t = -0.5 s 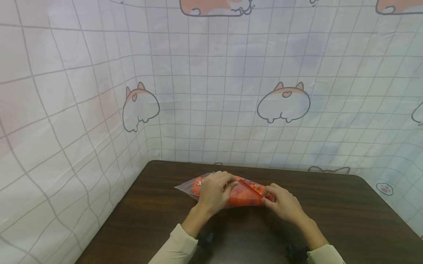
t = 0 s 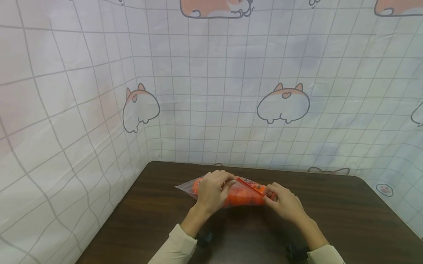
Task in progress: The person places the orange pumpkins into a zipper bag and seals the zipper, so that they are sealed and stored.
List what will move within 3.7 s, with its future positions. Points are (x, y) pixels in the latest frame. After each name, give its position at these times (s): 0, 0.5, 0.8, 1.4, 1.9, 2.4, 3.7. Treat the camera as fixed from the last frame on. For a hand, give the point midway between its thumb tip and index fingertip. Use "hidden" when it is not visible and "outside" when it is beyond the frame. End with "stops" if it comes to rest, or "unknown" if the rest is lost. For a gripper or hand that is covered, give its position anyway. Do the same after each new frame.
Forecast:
left hand: (235, 178) (232, 176) (231, 175) (229, 174) (226, 172) (225, 172) (215, 167)
right hand: (261, 195) (262, 195) (263, 195) (264, 193) (265, 193) (266, 192) (270, 192)

